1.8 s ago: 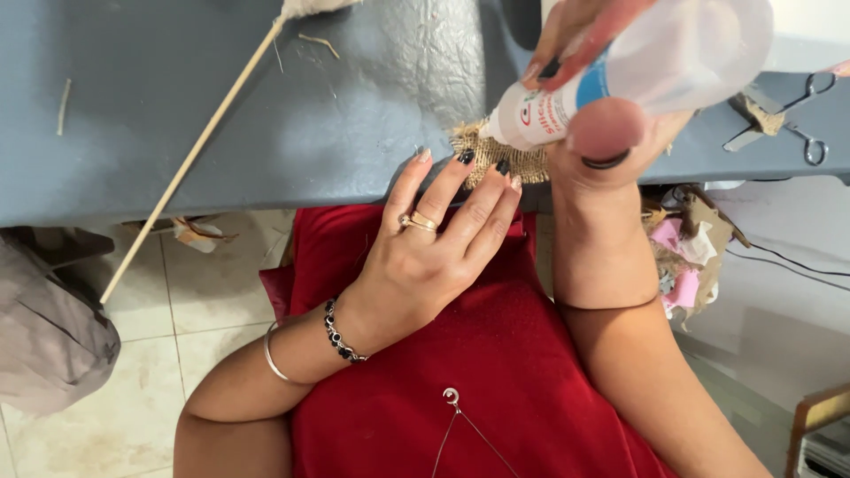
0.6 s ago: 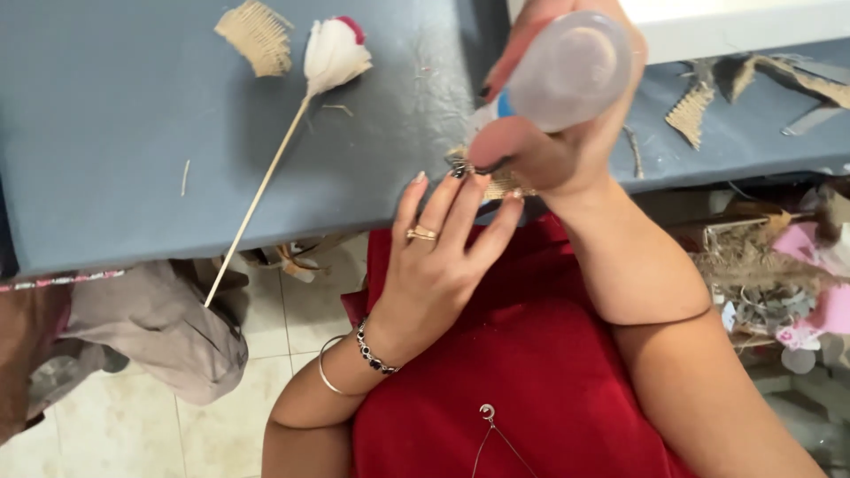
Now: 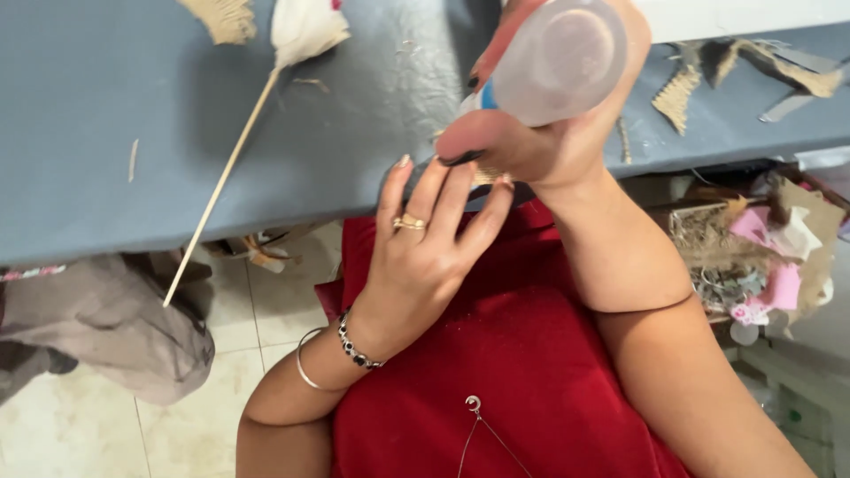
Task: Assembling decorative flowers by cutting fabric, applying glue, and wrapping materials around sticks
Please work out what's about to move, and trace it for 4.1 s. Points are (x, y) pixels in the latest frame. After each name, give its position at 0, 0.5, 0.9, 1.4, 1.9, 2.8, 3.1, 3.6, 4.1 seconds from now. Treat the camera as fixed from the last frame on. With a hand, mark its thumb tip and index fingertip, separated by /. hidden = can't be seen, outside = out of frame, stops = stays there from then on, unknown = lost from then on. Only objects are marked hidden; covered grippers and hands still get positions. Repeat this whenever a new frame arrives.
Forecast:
clear glue bottle with blue label: (545, 69) (680, 66) (571, 73) (549, 64) (603, 59) (573, 59) (559, 44) (585, 60) (581, 58)
left hand: (468, 210)/(503, 183) (467, 209)/(506, 173) (468, 207)/(495, 171) (468, 206)/(496, 170) (470, 204)/(496, 168) (479, 200)/(502, 167) (481, 205)/(501, 167) (483, 192)/(500, 166) (482, 195)/(498, 167)
right hand: (447, 156)/(488, 88) (806, 59)/(680, 23) (523, 135)/(509, 58) (469, 151)/(570, 11) (618, 93)/(583, 16) (540, 103)/outside (495, 77)/(524, 7) (510, 85)/outside (511, 75)/outside

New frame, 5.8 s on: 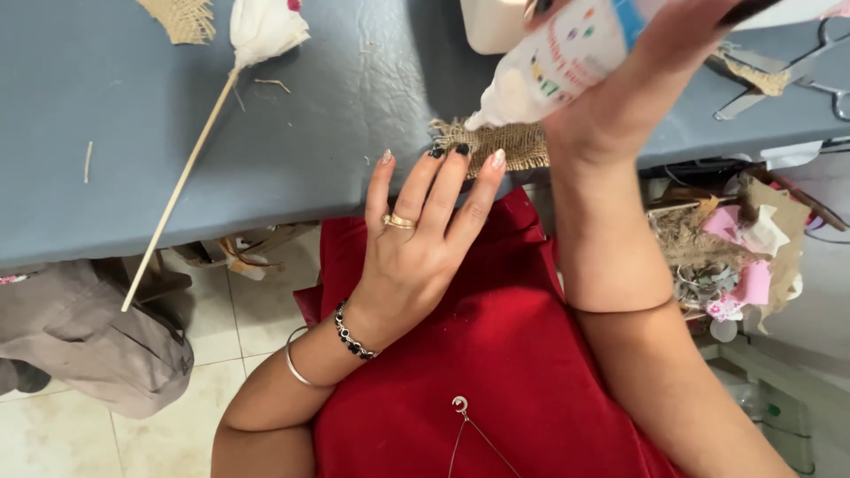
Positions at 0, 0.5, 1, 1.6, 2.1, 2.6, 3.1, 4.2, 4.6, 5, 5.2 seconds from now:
clear glue bottle with blue label: (591, 42) (543, 62) (551, 66) (608, 61) (655, 58) (576, 71) (598, 83) (636, 67) (745, 53) (742, 148) (643, 130)
left hand: (459, 203)/(492, 164) (453, 203)/(479, 170) (456, 202)/(479, 168) (456, 185)/(481, 163) (449, 186)/(475, 162) (447, 198)/(475, 165) (447, 200)/(473, 167) (457, 182)/(479, 169) (465, 189)/(479, 164) (468, 199)/(467, 175) (472, 205)/(451, 182)
right hand: (701, 19)/outside (542, 87)/(533, 19) (537, 101)/(544, 22) (605, 89)/outside (672, 86)/(676, 8) (572, 120)/(606, 6) (648, 174)/outside (632, 115)/(655, 18) (833, 96)/(727, 28) (825, 167)/(762, 39) (736, 202)/(629, 59)

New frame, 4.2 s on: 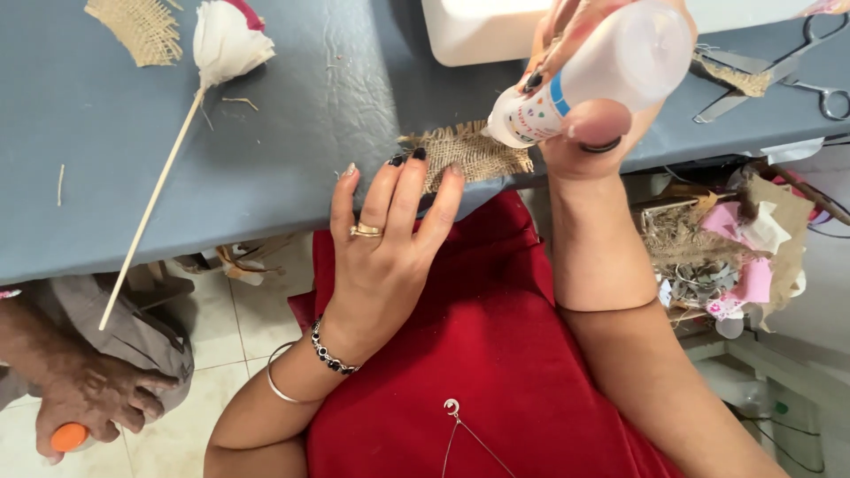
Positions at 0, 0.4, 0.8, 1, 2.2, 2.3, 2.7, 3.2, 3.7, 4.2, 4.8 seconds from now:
clear glue bottle with blue label: (591, 77) (715, 55) (702, 159) (586, 147) (573, 126) (576, 125) (648, 108) (644, 154) (499, 142) (570, 117) (653, 113)
left hand: (429, 192)/(450, 178) (439, 198)/(450, 173) (444, 207)/(437, 185) (446, 214)/(419, 193) (427, 200)/(427, 181) (428, 204)/(427, 180) (430, 201)/(428, 180) (425, 204)/(425, 182) (420, 195)/(422, 185) (426, 194)/(427, 180) (429, 196)/(426, 181)
right hand: (586, 127)/(611, 25) (803, 100)/(697, 29) (785, 179)/(717, 46) (676, 224)/(572, 73) (567, 146)/(567, 72) (569, 152)/(573, 73) (686, 156)/(654, 49) (720, 262)/(665, 76) (489, 233)/(476, 106) (565, 177)/(553, 79) (653, 153)/(622, 96)

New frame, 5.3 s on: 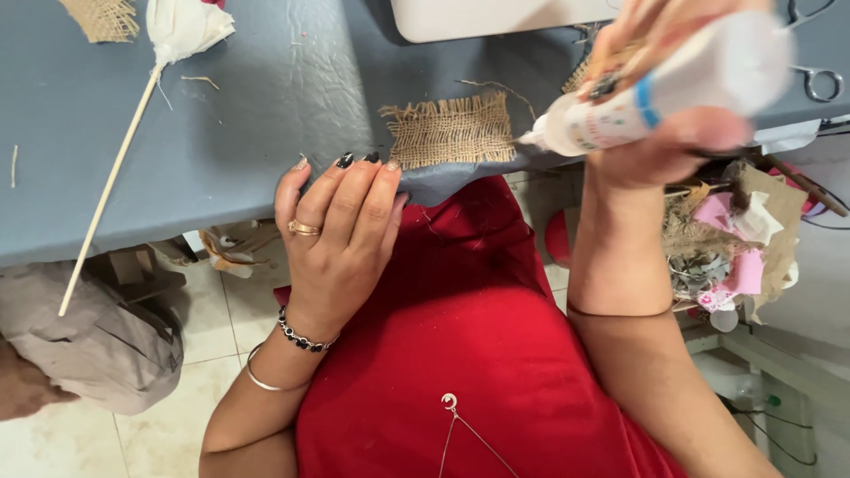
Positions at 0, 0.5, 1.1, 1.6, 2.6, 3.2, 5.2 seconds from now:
clear glue bottle with blue label: (664, 90) (554, 124) (481, 123) (529, 121) (546, 126) (698, 100) hidden
white and red fabric flower on a stick: (165, 57) (165, 57) (165, 57) (165, 57) (165, 57) (165, 57) (90, 233)
left hand: (397, 188)/(392, 171) (393, 185)/(388, 166) (384, 171)/(386, 168) (395, 188)/(390, 167) (395, 183)/(391, 169) (400, 189)/(390, 171) (175, 88)/(162, 118)
right hand: (728, 144)/(699, 10) (619, 236)/(553, 61) (473, 230)/(424, 117) (540, 210)/(472, 121) (589, 167)/(495, 107) (825, 184)/(732, 42) (786, 113)/(795, 86)

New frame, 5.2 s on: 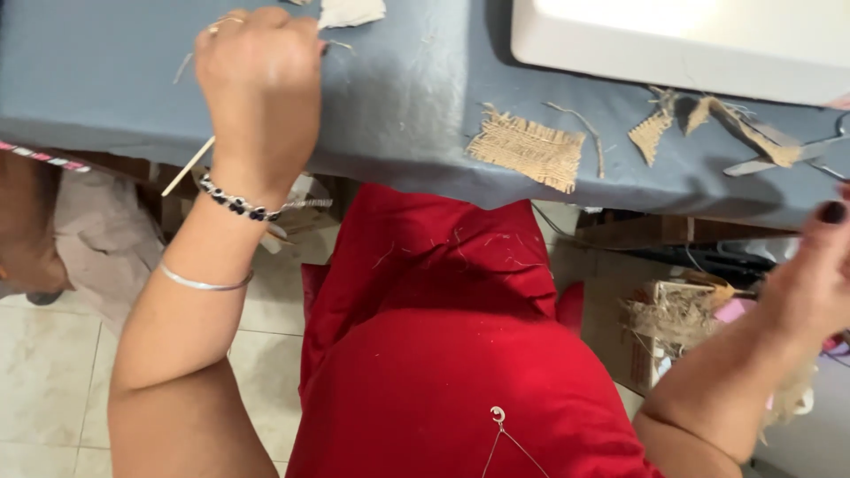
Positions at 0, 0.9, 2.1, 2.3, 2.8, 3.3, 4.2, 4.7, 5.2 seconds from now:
rectangular burlap strip: (527, 147) (537, 142) (624, 160) (631, 169) (622, 179) (610, 175) (640, 183) (653, 186) (645, 199)
white and red fabric flower on a stick: (212, 139) (459, 172) (539, 171) (554, 162) (568, 156) (577, 149) (603, 156) (619, 154) (597, 168)
left hand: (316, 53)/(300, 71) (461, 207)/(467, 197) (531, 211)/(499, 114) (544, 208)/(517, 116) (555, 205)/(551, 164) (566, 191)/(557, 168) (572, 195)/(566, 138) (557, 212)/(560, 161) (523, 207)/(549, 160)
right hand: (822, 207)/(833, 189) (551, 158)/(568, 145) (616, 151)/(619, 134) (622, 160)/(628, 135) (635, 171)/(631, 144) (600, 178)/(630, 132) (578, 176)/(655, 120) (571, 184)/(655, 118) (587, 192)/(646, 116)

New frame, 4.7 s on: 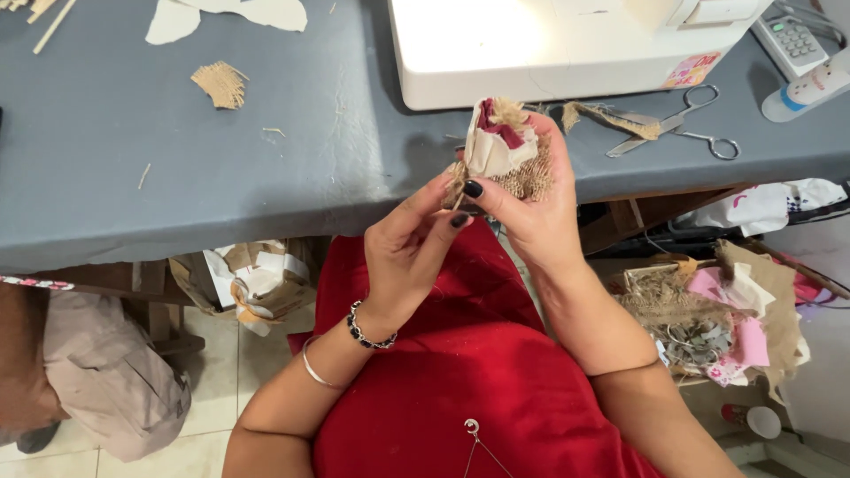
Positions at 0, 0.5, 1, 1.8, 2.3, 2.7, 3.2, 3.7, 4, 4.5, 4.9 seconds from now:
rectangular burlap strip: (521, 175) (523, 187) (511, 192) (477, 182) (493, 173) (502, 177) (445, 172) (476, 165) (487, 157) (488, 157) (477, 156)
white and red fabric flower on a stick: (491, 159) (485, 176) (471, 179) (433, 165) (452, 163) (464, 171) (432, 148) (434, 145) (438, 145) (445, 149) (432, 144)
left hand: (463, 216)/(448, 175) (423, 214)/(435, 175) (443, 211)/(445, 194) (426, 190)/(428, 179) (443, 200)/(432, 182) (444, 215)/(451, 195) (416, 189)/(423, 179) (432, 186)/(428, 173) (435, 193)/(434, 172) (453, 198)/(453, 191) (443, 195)/(447, 188)
right hand: (460, 190)/(505, 127) (479, 194)/(505, 128) (470, 204)/(493, 136) (459, 181)/(463, 143) (442, 190)/(490, 112) (466, 195)/(487, 110) (463, 154)/(466, 135) (437, 174)/(464, 131) (447, 167)/(478, 123) (461, 170)/(470, 123) (456, 159)/(470, 133)

